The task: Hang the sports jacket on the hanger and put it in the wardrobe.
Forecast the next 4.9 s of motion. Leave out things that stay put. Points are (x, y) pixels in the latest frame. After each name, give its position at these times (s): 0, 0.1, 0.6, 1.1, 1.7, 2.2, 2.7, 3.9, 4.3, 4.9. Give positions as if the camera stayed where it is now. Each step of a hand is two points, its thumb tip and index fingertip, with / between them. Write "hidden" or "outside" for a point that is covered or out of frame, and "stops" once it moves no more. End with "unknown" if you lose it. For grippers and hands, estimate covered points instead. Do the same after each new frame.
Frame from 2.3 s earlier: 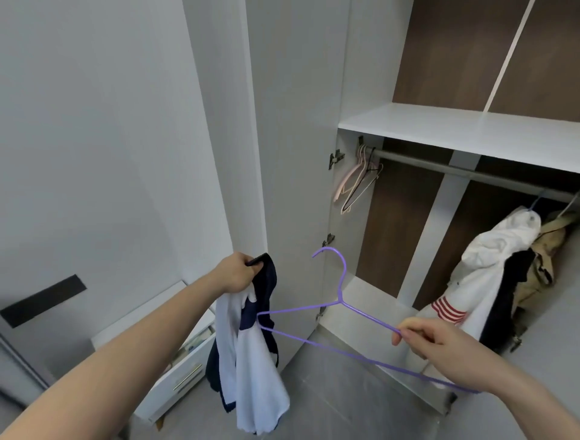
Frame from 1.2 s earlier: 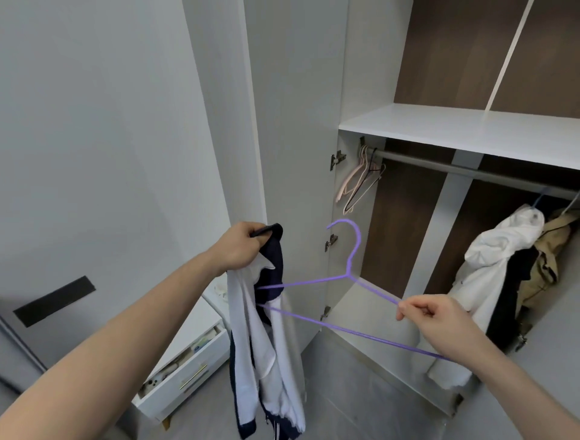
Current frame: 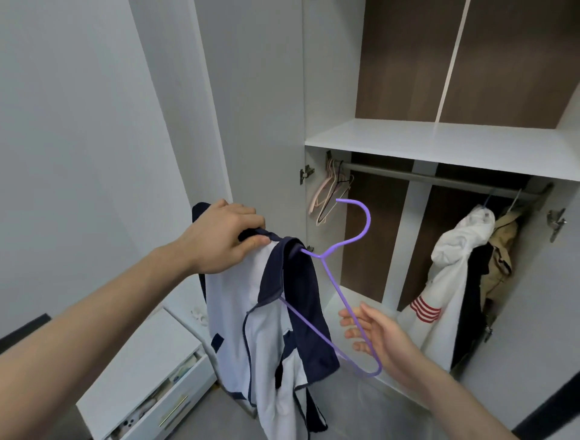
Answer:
navy and white sports jacket: (263, 327) (262, 322) (259, 334) (277, 311) (298, 299) (307, 293) (350, 301) (414, 244) (424, 254) (428, 263)
purple hanger: (317, 270) (317, 267) (293, 269) (271, 240) (294, 221) (289, 215) (372, 220) (447, 189) (453, 191) (467, 196)
left hand: (267, 235)/(255, 241) (267, 230)/(256, 237) (235, 235)/(224, 245) (228, 249)/(213, 263) (236, 226)/(230, 241) (271, 240)/(267, 247) (334, 291)/(352, 268) (400, 143)/(395, 137) (397, 147)/(390, 141) (396, 147)/(390, 141)
right hand: (355, 309)/(338, 321) (352, 326)/(350, 311) (330, 305)/(329, 313) (295, 258)/(302, 263) (359, 234)/(353, 228) (348, 260)/(349, 276) (414, 294)/(410, 305) (445, 228)/(435, 230) (448, 226)/(439, 225) (459, 226)/(452, 231)

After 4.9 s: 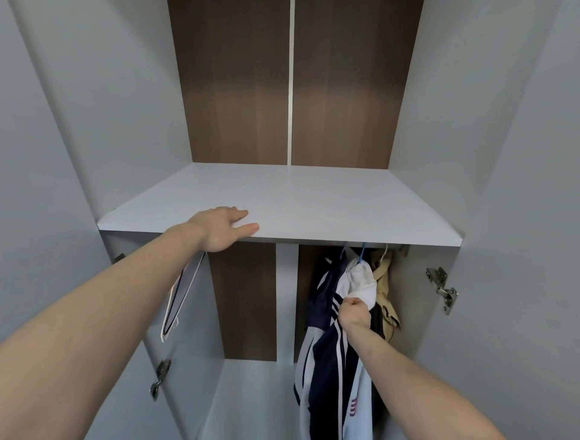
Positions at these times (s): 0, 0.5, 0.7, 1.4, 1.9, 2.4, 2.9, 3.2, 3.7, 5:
navy and white sports jacket: (326, 349) (326, 351) (326, 353) (320, 315) stops
thin black hanger: (183, 286) (183, 286) (183, 286) (183, 286) (183, 286) (179, 274) (178, 273) (188, 270) (199, 268) (223, 274)
left hand: (256, 224)/(245, 209) (256, 224)/(246, 209) (253, 224)/(246, 210) (189, 359)/(191, 335) (100, 421)/(106, 389) (99, 388)/(102, 362) (108, 364)/(109, 345) (130, 343)/(131, 325) (158, 336)/(157, 320) (148, 376)/(151, 355)
right hand: (349, 300)/(343, 305) (347, 324)/(347, 327) (347, 330)/(345, 318) (282, 346)/(281, 328) (185, 367)/(183, 354) (166, 303)/(177, 297) (167, 304)/(167, 304) (182, 299)/(179, 297) (199, 293)/(194, 290) (228, 305)/(222, 298)

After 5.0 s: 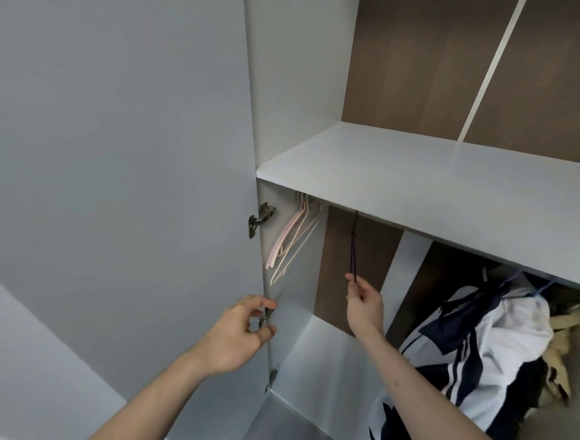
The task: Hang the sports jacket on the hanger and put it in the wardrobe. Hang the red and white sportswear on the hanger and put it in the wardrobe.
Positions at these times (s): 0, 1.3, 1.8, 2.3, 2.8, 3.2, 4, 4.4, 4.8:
right hand: (350, 285)/(345, 276) outside unknown

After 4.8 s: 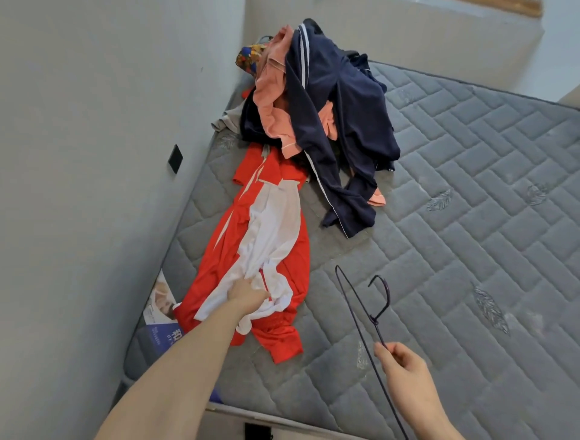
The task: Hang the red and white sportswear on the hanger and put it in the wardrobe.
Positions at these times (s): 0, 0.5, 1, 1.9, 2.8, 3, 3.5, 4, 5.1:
thin black hanger: (370, 328) (433, 371) outside hidden outside outside hidden hidden hidden
red and white sports jacket: (258, 259) (247, 302) (321, 397) (543, 360) outside outside (418, 423) (523, 428) outside
left hand: (265, 290)/(255, 281) (240, 256)/(241, 258) unknown
right hand: (375, 345)/(381, 366) (439, 392)/(461, 436) unknown

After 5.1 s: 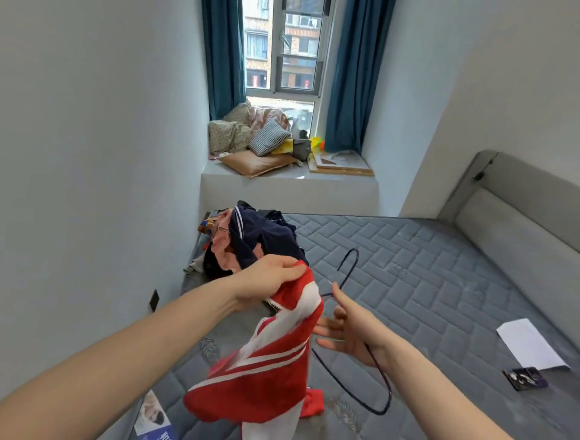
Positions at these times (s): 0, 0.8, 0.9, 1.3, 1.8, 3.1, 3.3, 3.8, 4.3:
thin black hanger: (340, 327) (314, 272) (324, 266) (363, 273) (367, 267) (324, 285) (330, 283) (336, 281) (337, 235)
red and white sports jacket: (267, 358) (299, 370) (303, 371) (308, 366) (291, 336) (262, 327) (264, 320) (275, 314) (256, 286)
left hand: (305, 267)/(300, 282) (284, 331)/(307, 306) (290, 336)/(315, 316) (273, 328)/(277, 326) (266, 267)/(260, 271) (280, 264)/(273, 270) (294, 316)/(282, 309) (281, 232)/(266, 233) (275, 181)/(265, 190)
right hand: (327, 286)/(333, 314) (331, 301)/(330, 286) (337, 298)/(340, 284) (373, 303)/(379, 291) (374, 292)/(383, 282) (334, 278)/(328, 298) (340, 280)/(333, 298) (345, 279)/(336, 295) (328, 329)/(337, 303)

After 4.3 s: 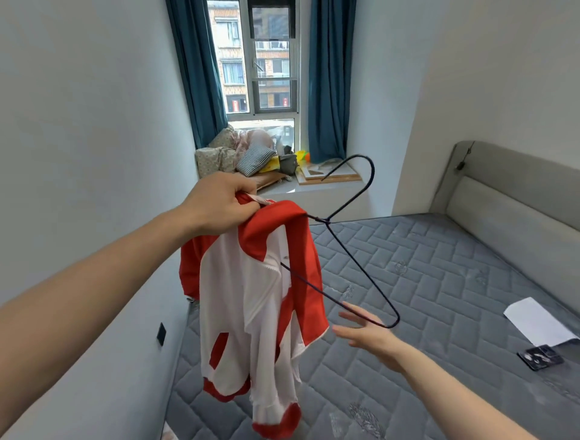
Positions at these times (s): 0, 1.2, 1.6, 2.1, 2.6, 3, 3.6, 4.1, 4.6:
thin black hanger: (322, 240) (328, 267) (373, 274) (487, 283) outside hidden hidden hidden hidden
red and white sports jacket: (254, 299) (314, 334) (378, 346) (487, 353) outside hidden hidden hidden hidden
left hand: (258, 200)/(250, 208) (271, 291)/(254, 300) (320, 307)/(307, 316) (444, 281)/(428, 284) outside unknown
right hand: (330, 333)/(336, 306) (376, 282)/(370, 265) (436, 309)/(456, 325) (563, 344)/outside outside unknown

